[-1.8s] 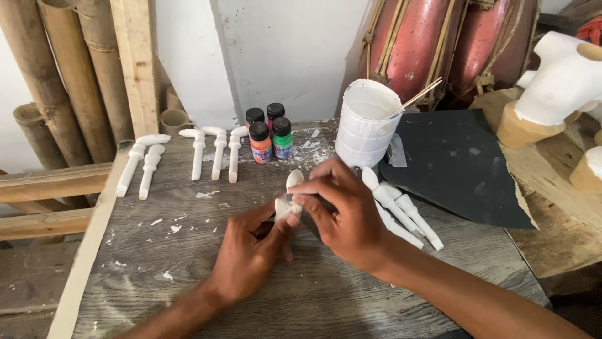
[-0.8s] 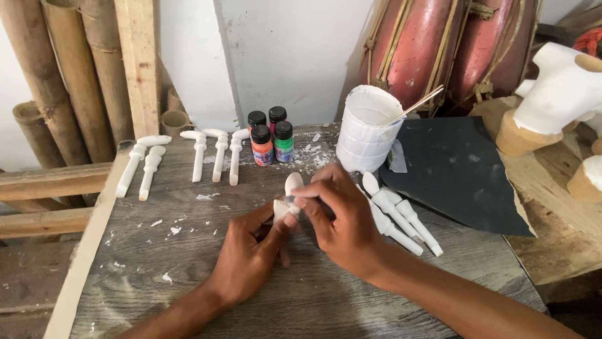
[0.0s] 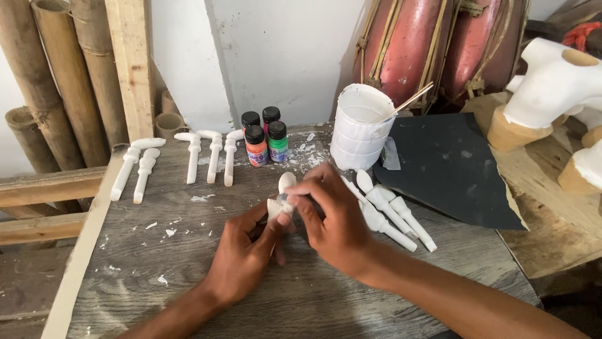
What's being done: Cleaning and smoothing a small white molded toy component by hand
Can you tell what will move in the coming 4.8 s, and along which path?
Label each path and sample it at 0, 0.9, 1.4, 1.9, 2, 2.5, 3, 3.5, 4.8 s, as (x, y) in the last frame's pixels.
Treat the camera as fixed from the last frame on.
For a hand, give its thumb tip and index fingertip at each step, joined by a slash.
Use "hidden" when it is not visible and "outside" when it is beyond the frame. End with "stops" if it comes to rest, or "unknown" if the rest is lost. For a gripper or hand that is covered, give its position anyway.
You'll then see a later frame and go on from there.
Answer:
white molded toy limb: (278, 208) (279, 209) (280, 209) (282, 209) (283, 210) (285, 214) (286, 215) stops
left hand: (286, 215)/(289, 233) (286, 216)/(289, 237) (287, 215)/(287, 237) (287, 214)/(292, 225) (287, 217)/(294, 221) (296, 225)/(295, 207) (289, 222)/(291, 199) (291, 225)/(291, 203) (294, 224)/(295, 210)
right hand: (294, 201)/(291, 194) (299, 189)/(293, 187) (299, 193)/(298, 192) (298, 195)/(294, 189) (296, 194)/(294, 189) (301, 192)/(297, 189) (290, 198)/(287, 192) (292, 202)/(290, 195) (295, 200)/(294, 197)

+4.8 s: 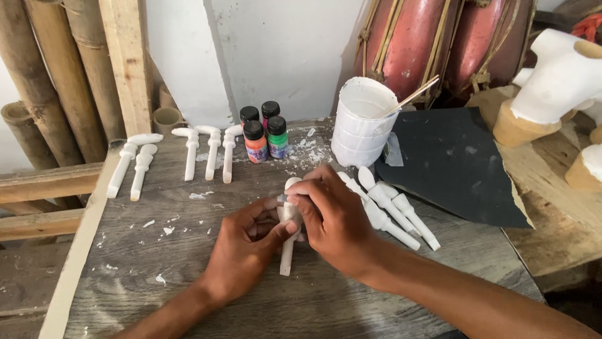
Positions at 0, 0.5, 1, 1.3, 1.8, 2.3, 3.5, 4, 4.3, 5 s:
left hand: (295, 223)/(296, 208) (293, 223)/(296, 206) (289, 218)/(291, 199) (292, 221)/(295, 203) (299, 228)/(294, 209) (295, 227)/(285, 211) (300, 225)/(292, 217) (295, 222)/(286, 196) (293, 224)/(285, 183) (305, 230)/(309, 223)

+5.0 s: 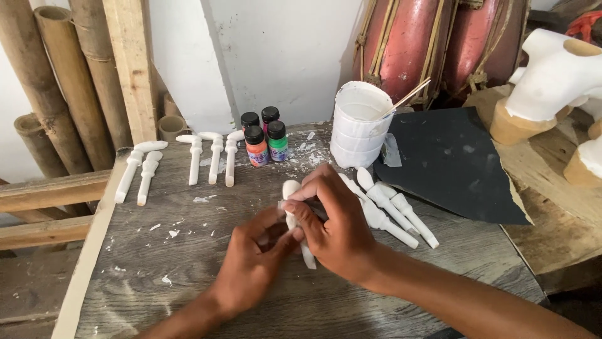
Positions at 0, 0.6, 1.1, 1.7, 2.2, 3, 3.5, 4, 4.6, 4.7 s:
white molded toy limb: (294, 222) (296, 229) (290, 220) (291, 223) (289, 221) (303, 233) (287, 219) stops
small gray sandpaper piece: (282, 204) (282, 207) (287, 205) (284, 207) (284, 207) (290, 196) (297, 191) (287, 201) (289, 206) (287, 206)
left hand: (303, 229)/(306, 222) (307, 235)/(302, 250) (294, 225)/(299, 210) (301, 232)/(300, 212) (297, 229)/(299, 210) (313, 240)/(314, 236) (301, 229)/(296, 214) (297, 230)/(294, 208) (298, 230)/(269, 243) (298, 228)/(276, 242)
right hand: (289, 204)/(298, 202) (289, 205)/(297, 206) (290, 204)/(301, 208) (291, 205)/(298, 206) (290, 207)/(298, 207) (295, 196)/(304, 198) (302, 189)/(306, 192) (293, 196)/(296, 192) (291, 204)/(291, 200) (289, 204)/(289, 205)

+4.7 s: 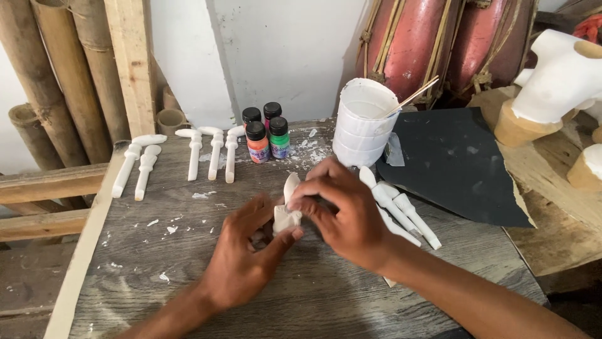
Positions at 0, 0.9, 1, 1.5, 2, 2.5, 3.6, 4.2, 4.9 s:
white molded toy limb: (287, 217) (292, 212) (292, 212) (283, 220) (276, 219) stops
small gray sandpaper piece: (291, 204) (300, 181) (299, 181) (295, 194) (287, 204) (284, 210) (286, 203) (292, 192) (293, 198)
left hand: (301, 227)/(278, 241) (289, 224)/(298, 189) (290, 223)/(299, 190) (301, 230)/(294, 205) (295, 225)/(294, 209) (289, 227)/(280, 219) (291, 227)/(286, 218) stops
right hand: (293, 202)/(293, 203) (307, 183)/(308, 178) (307, 182)/(309, 180) (301, 197)/(309, 202) (290, 207)/(297, 205) (289, 214)/(292, 207) (291, 206)/(301, 205) (297, 196)/(307, 200) (295, 206)/(298, 206)

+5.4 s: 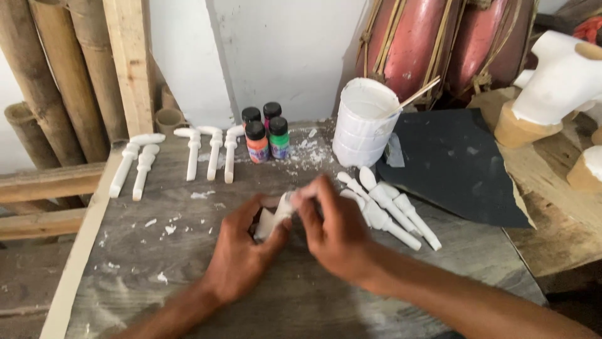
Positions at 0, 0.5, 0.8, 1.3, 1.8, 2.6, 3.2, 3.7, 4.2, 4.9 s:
left hand: (286, 223)/(287, 215) (284, 217)/(284, 210) (286, 219)/(287, 210) (285, 219)/(286, 210) (285, 216)/(287, 207) (284, 212)/(287, 211) (285, 212)/(287, 209) (283, 205)/(290, 196) (276, 201)/(294, 204) (283, 229)/(281, 206)

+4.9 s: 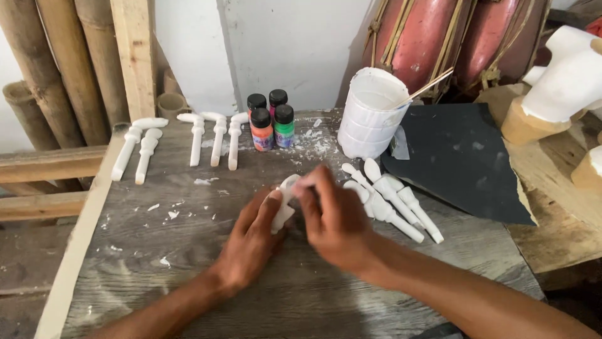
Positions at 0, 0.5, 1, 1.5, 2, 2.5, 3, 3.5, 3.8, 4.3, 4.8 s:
white molded toy limb: (282, 212) (281, 212) (276, 214) (274, 212) (272, 216) (271, 221) (271, 214) (271, 212) (269, 216) (274, 225) (274, 213)
small gray sandpaper piece: (294, 186) (294, 193) (286, 201) (285, 196) (285, 193) (287, 196) (289, 191) (282, 197) (284, 201) (283, 197) (291, 185)
left hand: (290, 221)/(288, 197) (277, 191)/(289, 213) (271, 191)/(282, 221) (281, 225)/(271, 190) (265, 190)/(275, 226) (282, 224)/(275, 206) (279, 220)/(275, 200) (281, 221)/(272, 187) (280, 219)/(276, 204) (271, 196)/(269, 252) (274, 186)/(274, 243)
right hand: (297, 192)/(300, 193) (298, 200)/(302, 198) (295, 211)/(298, 204) (292, 207)/(297, 201) (293, 204)/(301, 197) (295, 209)/(299, 202) (297, 205)/(301, 197) (290, 212)/(295, 203) (289, 214)/(292, 206) (293, 211)/(297, 199) (295, 199)/(300, 187)

